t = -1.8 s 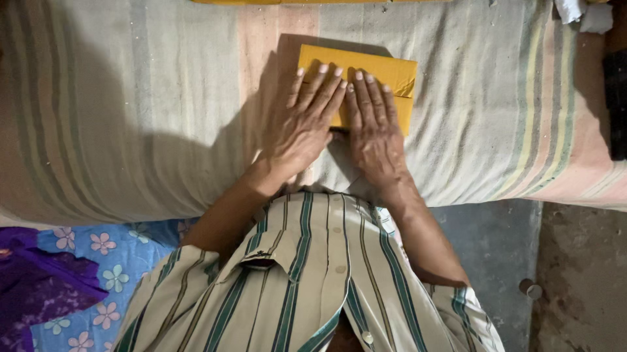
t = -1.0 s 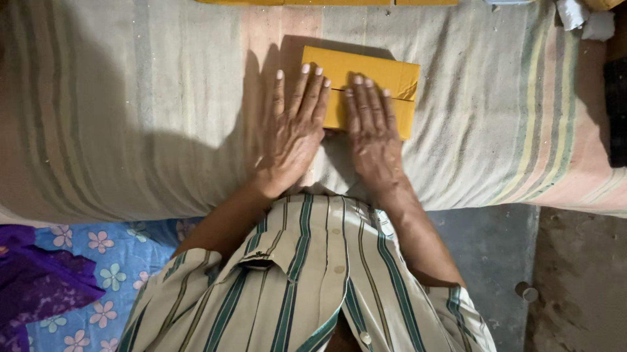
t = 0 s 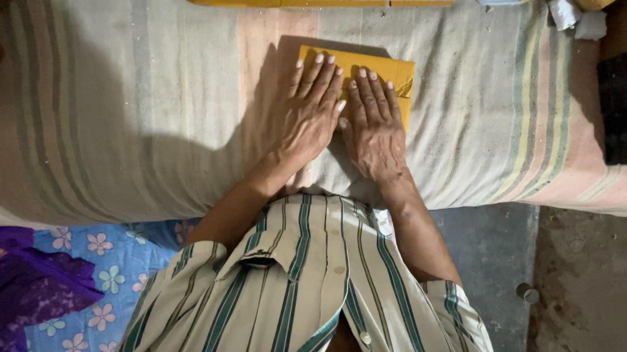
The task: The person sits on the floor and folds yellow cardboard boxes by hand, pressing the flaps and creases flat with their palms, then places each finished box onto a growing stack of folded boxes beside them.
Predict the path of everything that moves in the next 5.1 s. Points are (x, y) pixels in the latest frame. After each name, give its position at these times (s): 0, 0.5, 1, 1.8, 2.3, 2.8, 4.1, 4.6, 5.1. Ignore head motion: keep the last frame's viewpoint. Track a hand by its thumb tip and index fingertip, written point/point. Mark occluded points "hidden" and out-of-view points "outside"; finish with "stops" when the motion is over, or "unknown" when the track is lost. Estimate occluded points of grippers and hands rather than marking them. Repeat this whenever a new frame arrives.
left hand: (340, 102)/(336, 69) (338, 99)/(332, 66) (341, 115)/(341, 80) (330, 130)/(331, 88) (346, 133)/(341, 85) (355, 66)/(347, 37) (344, 35)/(333, 47) (348, 127)/(348, 84) (322, 137)/(318, 83)
right hand: (340, 117)/(355, 79) (345, 112)/(358, 77) (339, 123)/(357, 84) (356, 132)/(377, 90) (360, 129)/(391, 88) (362, 76)/(383, 41) (390, 45)/(401, 31) (339, 123)/(363, 68) (356, 132)/(393, 79)

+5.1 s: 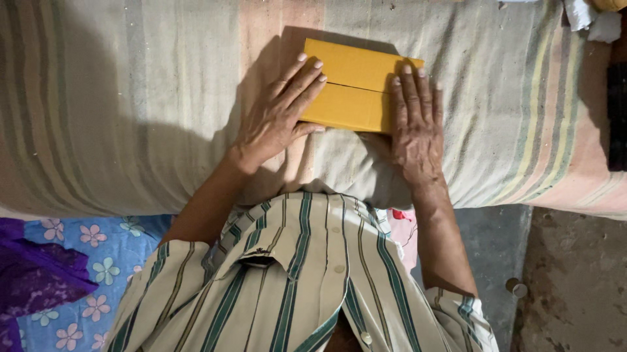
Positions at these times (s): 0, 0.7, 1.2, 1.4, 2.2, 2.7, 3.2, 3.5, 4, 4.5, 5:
left hand: (322, 131)/(320, 76) (333, 118)/(321, 68) (331, 78)/(319, 35) (348, 71)/(335, 30) (353, 41)/(354, 32) (335, 37)/(343, 28) (351, 31)/(337, 38) (354, 31)/(336, 34) (352, 38)/(332, 46) (360, 18)/(354, 8) (376, 45)/(355, 37)
right hand: (358, 129)/(399, 75) (368, 120)/(400, 81) (374, 84)/(407, 48) (365, 72)/(398, 42) (369, 53)/(378, 41) (352, 60)/(357, 37) (370, 51)/(382, 53) (406, 52)/(416, 40) (362, 56)/(377, 45) (333, 54)/(343, 34) (375, 52)/(396, 44)

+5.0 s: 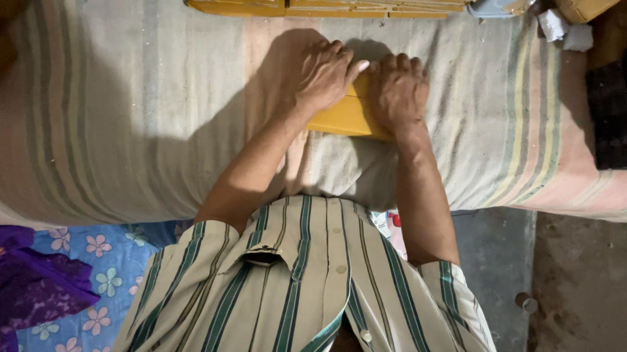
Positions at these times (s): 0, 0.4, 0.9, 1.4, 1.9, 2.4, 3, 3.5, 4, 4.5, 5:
yellow cardboard box: (357, 97) (353, 95) (357, 96) (370, 96) (363, 91) (363, 93) (366, 93) (366, 103) hidden hidden hidden
left hand: (369, 60)/(350, 55) (353, 137)/(353, 80) (329, 131)/(331, 87) (345, 75)/(323, 57) (330, 69)/(321, 53) (326, 68)/(325, 58) (330, 70)/(326, 67) (327, 90)/(317, 72) unknown
right hand: (369, 67)/(388, 59) (334, 108)/(366, 63) (375, 132)/(395, 87) (412, 113)/(406, 98) (369, 97)/(399, 62) (373, 87)/(395, 50) (364, 81)/(378, 46) (434, 107)/(439, 87) (399, 108)/(407, 91) (389, 115)/(403, 92) (385, 115)/(400, 92)

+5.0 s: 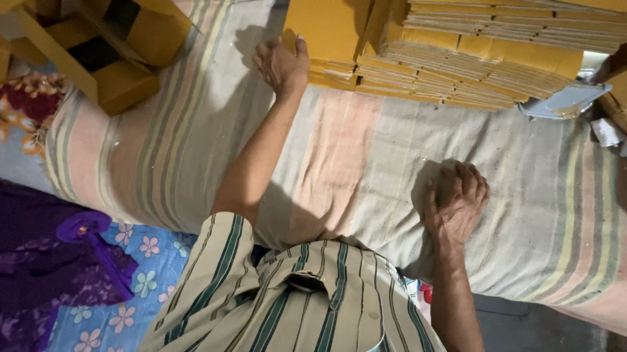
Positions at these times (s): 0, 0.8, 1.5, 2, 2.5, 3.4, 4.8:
yellow cardboard box: (330, 18) (294, 56) (417, 162) (423, 151) (422, 154) (419, 142) (416, 145)
left hand: (301, 37)/(279, 36) (201, 82)/(211, 79) (320, 121)/(331, 120) (351, 118)/(355, 118) (325, 114)/(360, 100) (341, 137)/(364, 84) (330, 149)/(359, 95)
right hand: (429, 185)/(447, 167) (429, 185)/(446, 166) (496, 190)/(496, 183) (500, 187)/(503, 161) (494, 210)/(506, 161) (505, 171)/(493, 133) (455, 149)/(469, 125)

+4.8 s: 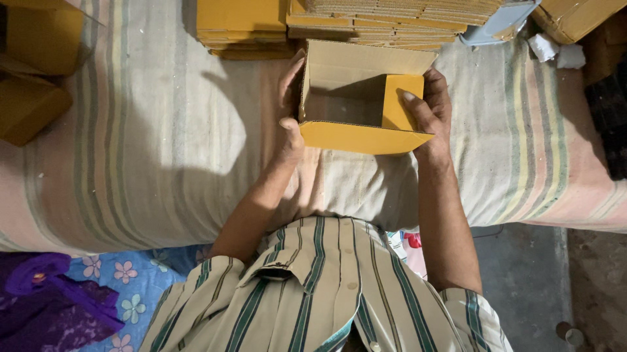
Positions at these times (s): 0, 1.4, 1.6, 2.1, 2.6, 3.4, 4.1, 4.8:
yellow cardboard box: (366, 101) (365, 102) (365, 105) (365, 106) (367, 107) (366, 128) (363, 127) (370, 129)
left hand: (283, 126)/(301, 61) (308, 122)/(329, 89) (311, 118)/(330, 97) (314, 108)/(303, 64) (312, 120)/(305, 60) (319, 129)/(317, 102) (316, 119)/(328, 92) (361, 148)/(335, 87)
right hand: (409, 96)/(417, 69) (439, 116)/(405, 116) (416, 133)/(398, 117) (411, 128)/(441, 74) (421, 124)/(434, 69) (423, 131)/(425, 105) (414, 124)/(417, 93) (330, 133)/(338, 89)

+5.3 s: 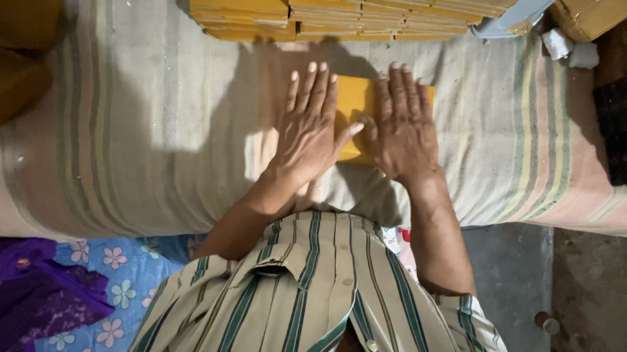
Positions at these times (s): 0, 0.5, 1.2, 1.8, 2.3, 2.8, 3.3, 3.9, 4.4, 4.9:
left hand: (358, 124)/(331, 74) (363, 102)/(357, 64) (354, 85)/(355, 80) (360, 87)/(353, 70) (360, 95)/(357, 58) (356, 99)/(350, 60) (345, 99)/(345, 67) (349, 90)/(353, 78) (360, 131)/(354, 89) (339, 133)/(350, 92)
right hand: (361, 116)/(380, 72) (379, 114)/(403, 74) (383, 83)/(392, 79) (371, 89)/(385, 71) (375, 97)/(394, 64) (369, 98)/(391, 63) (380, 102)/(397, 68) (369, 95)/(371, 82) (364, 130)/(379, 86) (365, 149)/(382, 94)

